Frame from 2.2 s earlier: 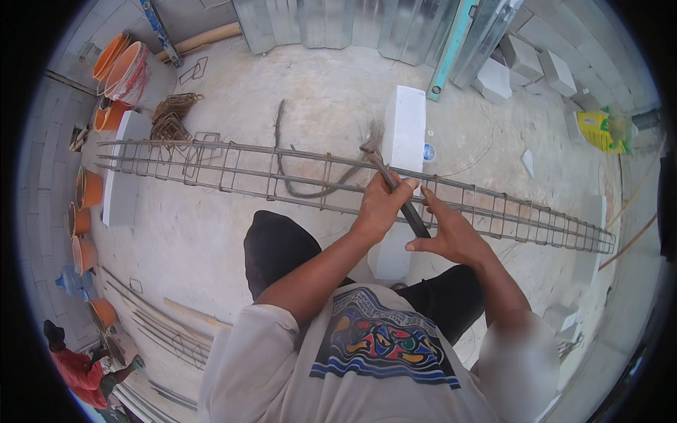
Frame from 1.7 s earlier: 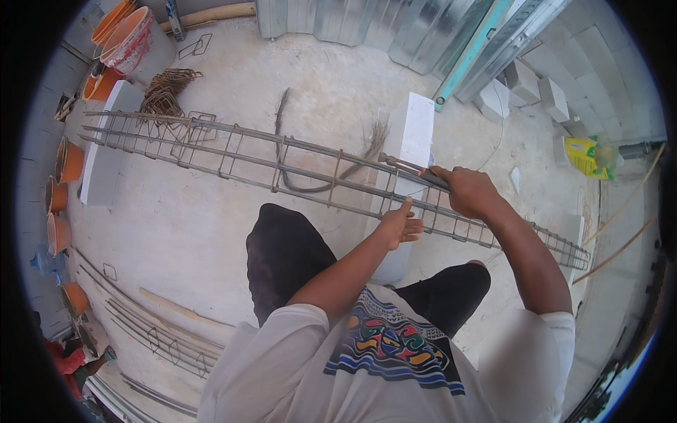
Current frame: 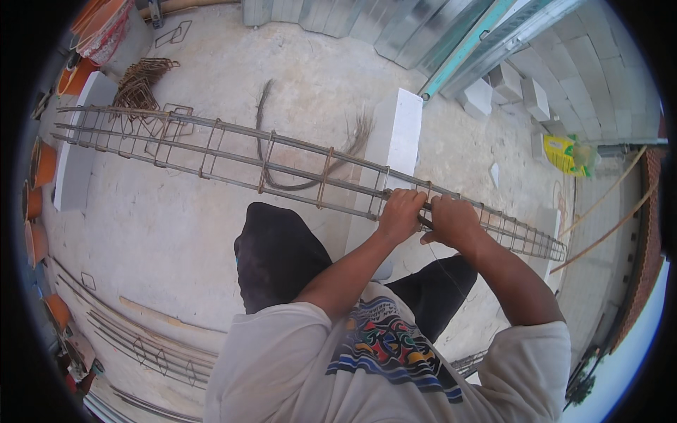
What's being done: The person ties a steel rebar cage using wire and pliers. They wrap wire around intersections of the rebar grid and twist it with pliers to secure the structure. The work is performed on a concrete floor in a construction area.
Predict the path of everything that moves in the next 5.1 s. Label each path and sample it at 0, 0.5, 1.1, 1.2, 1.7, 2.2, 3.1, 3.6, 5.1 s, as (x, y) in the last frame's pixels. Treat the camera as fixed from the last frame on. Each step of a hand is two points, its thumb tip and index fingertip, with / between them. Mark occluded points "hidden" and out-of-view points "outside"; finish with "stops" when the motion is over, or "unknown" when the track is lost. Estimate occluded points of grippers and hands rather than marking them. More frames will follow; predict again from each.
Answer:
black-handled steel pliers: (423, 209) (427, 207) (432, 200) (436, 202) (435, 201) (433, 200) (465, 289) (566, 409) (616, 309)
thin piece of tie wire: (439, 262) (464, 261) (494, 260) (497, 263) (516, 241) (534, 218) (544, 358) outside (603, 328)
left hand: (415, 213)/(419, 202) (430, 210)/(433, 198) (441, 205)/(438, 193) (440, 208)/(438, 196) (439, 206)/(441, 194) (432, 204)/(439, 190) (470, 306)/(461, 299) outside/(552, 418) (616, 316)/(611, 315)
right hand: (427, 228)/(440, 215) (442, 221)/(449, 221) (448, 216)/(453, 211) (448, 224)/(455, 219) (452, 218)/(460, 211) (453, 207)/(456, 200) (506, 329)/(491, 329) outside (598, 351)/(596, 349)

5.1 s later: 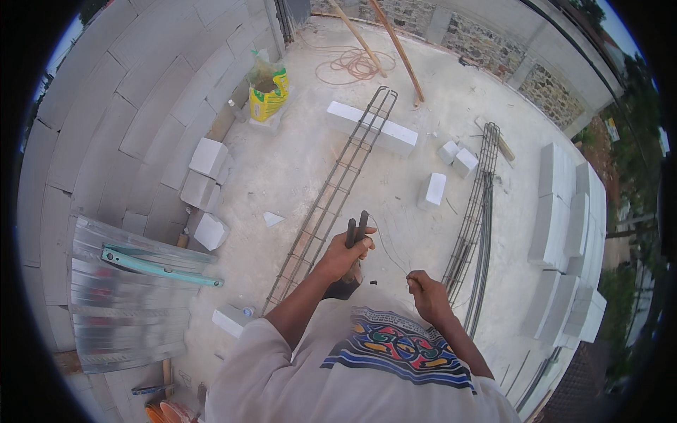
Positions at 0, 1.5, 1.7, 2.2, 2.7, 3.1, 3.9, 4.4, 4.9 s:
black-handled steel pliers: (354, 245) (393, 228) (398, 228) (421, 217) hidden hidden (350, 224) (326, 204) (328, 199)
thin piece of tie wire: (389, 254) hidden hidden (406, 150) (425, 181) (431, 185) (407, 188) (389, 190) (377, 175)
short white concrete block: (432, 190) (432, 190) (432, 190) (432, 190) (432, 190) (429, 193) (425, 205) (412, 194) hidden
left hand: (369, 243)/(373, 237) (400, 216)/(399, 225) (404, 213)/(403, 220) (426, 199)/(424, 211) (430, 210)/(419, 218) (419, 209)/(413, 218) (353, 218)/(343, 221) (321, 199)/(310, 207) (391, 155)/(393, 154)
right hand: (413, 284)/(412, 279) (456, 139)/(460, 144) (463, 137)/(470, 142) (420, 148)/(425, 148) (431, 179)/(436, 179) (434, 189)/(441, 188) (423, 194)/(426, 195) (393, 184)/(396, 186) (383, 172)/(382, 175)

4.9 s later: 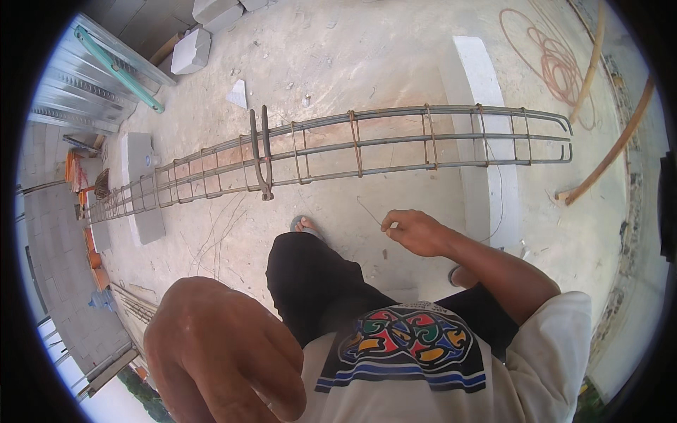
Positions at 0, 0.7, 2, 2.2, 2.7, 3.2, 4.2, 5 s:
thin piece of tie wire: (379, 221) (634, 247) (502, 352) (524, 355) (555, 376) (549, 314) (492, 144) (479, 142)
left hand: outside (291, 260)/(297, 232) (486, 366)/(511, 343) (489, 364)/(500, 346) (515, 393)/(521, 368) (506, 318)/(505, 296) (479, 123)/(475, 115) (477, 125)/(472, 122)
right hand: (390, 233)/(388, 231) (627, 267)/(625, 243) (511, 365)/(513, 356) (534, 367)/(536, 359) (559, 374)/(567, 378) (562, 320)/(567, 307) (503, 165)/(498, 161) (489, 156)/(481, 150)

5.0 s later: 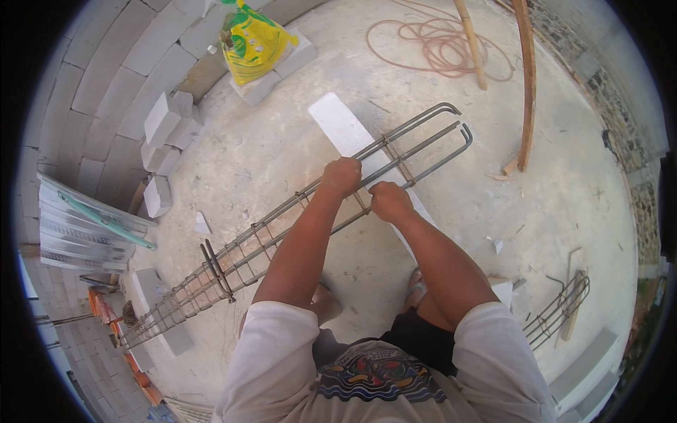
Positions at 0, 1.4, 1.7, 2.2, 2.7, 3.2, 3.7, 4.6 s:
thin piece of tie wire: (365, 188) (347, 192) (346, 193) (347, 188) (347, 189) (346, 190) (347, 185) (351, 176)
left hand: (356, 175)/(353, 174) (350, 206)/(348, 202) (353, 205)/(348, 199) (356, 193)/(350, 182) (346, 184)/(347, 177) (347, 195)/(345, 185) (354, 186)/(350, 182) (355, 182)/(354, 175)
right hand: (378, 196)/(373, 193) (358, 188)/(366, 188) (359, 188)/(365, 187) (359, 188)/(365, 189) (360, 187)/(365, 188) (364, 185)/(369, 186) (357, 174)/(364, 176) (357, 171)/(363, 168)

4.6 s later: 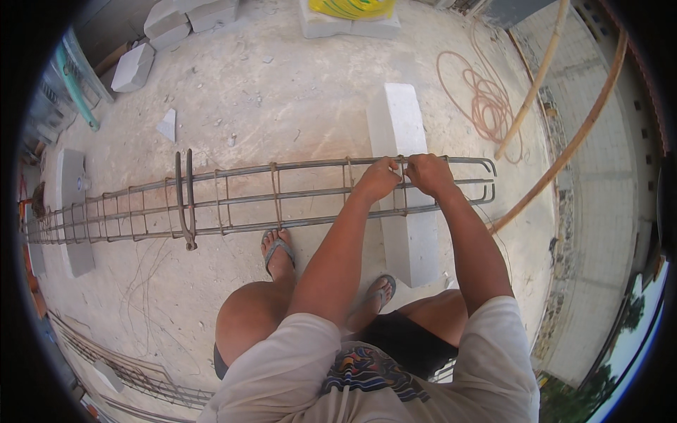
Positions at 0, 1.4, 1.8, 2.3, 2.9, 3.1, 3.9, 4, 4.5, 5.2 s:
black-handled steel pliers: (185, 201) (176, 207) (203, 183) (472, 266) (455, 173) (445, 166) (442, 170) (442, 170) (444, 173) (451, 183)
thin piece of tie wire: (403, 172) (504, 205) (504, 205) (451, 195) (416, 189) (412, 186) (458, 226) (472, 245) (520, 151) (547, 166)
left hand: (397, 178)/(395, 170) (200, 192)/(178, 185) (198, 197)/(196, 168) (474, 260)/(483, 225) (414, 214)/(414, 213) (416, 212)/(416, 210) (425, 199)/(408, 168) (438, 196)/(418, 167) (451, 182)/(445, 170) (453, 188)/(450, 175)
right hand: (408, 171)/(411, 170) (408, 336)/(405, 318) (410, 351)/(413, 324) (479, 275)/(481, 256) (457, 178)/(446, 157) (447, 172)/(436, 151) (438, 179)/(444, 174) (443, 180)/(446, 176) (463, 182)/(459, 166) (468, 199)/(473, 192)

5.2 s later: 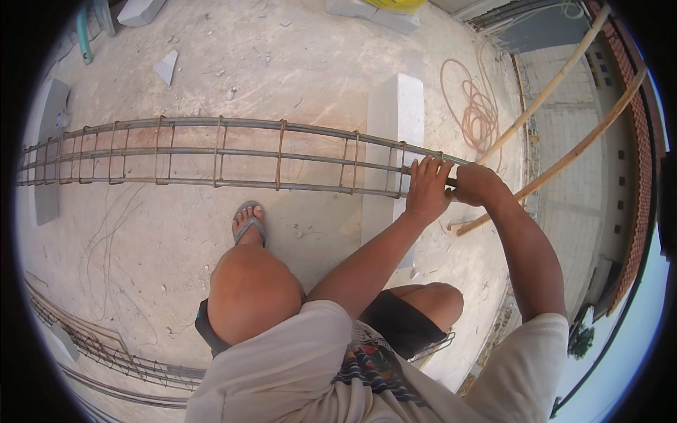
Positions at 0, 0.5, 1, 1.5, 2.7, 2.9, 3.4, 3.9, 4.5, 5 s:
black-handled steel pliers: (446, 178) (449, 172) (448, 171) (448, 172) (364, 188) (329, 171) (168, 141) (307, 313) stops
thin piece of tie wire: (531, 182) (545, 196) hidden hidden (430, 244) (360, 210) (387, 186) (404, 176) (400, 181) (395, 203)
left hand: (448, 182)/(450, 169) (453, 174)/(451, 164) (452, 175)/(447, 166) (456, 173)/(449, 155) (350, 166)/(359, 160) (295, 149)/(309, 133) (189, 118)/(174, 111) unknown
right hand: (462, 195)/(466, 190) (466, 172)/(464, 161) (461, 180)/(466, 173) (467, 187)/(476, 186) (382, 229)/(394, 200) (379, 229)/(375, 207) (419, 209)/(410, 205) (434, 210)/(428, 205) (440, 224)/(434, 217) (448, 253)/(447, 239)

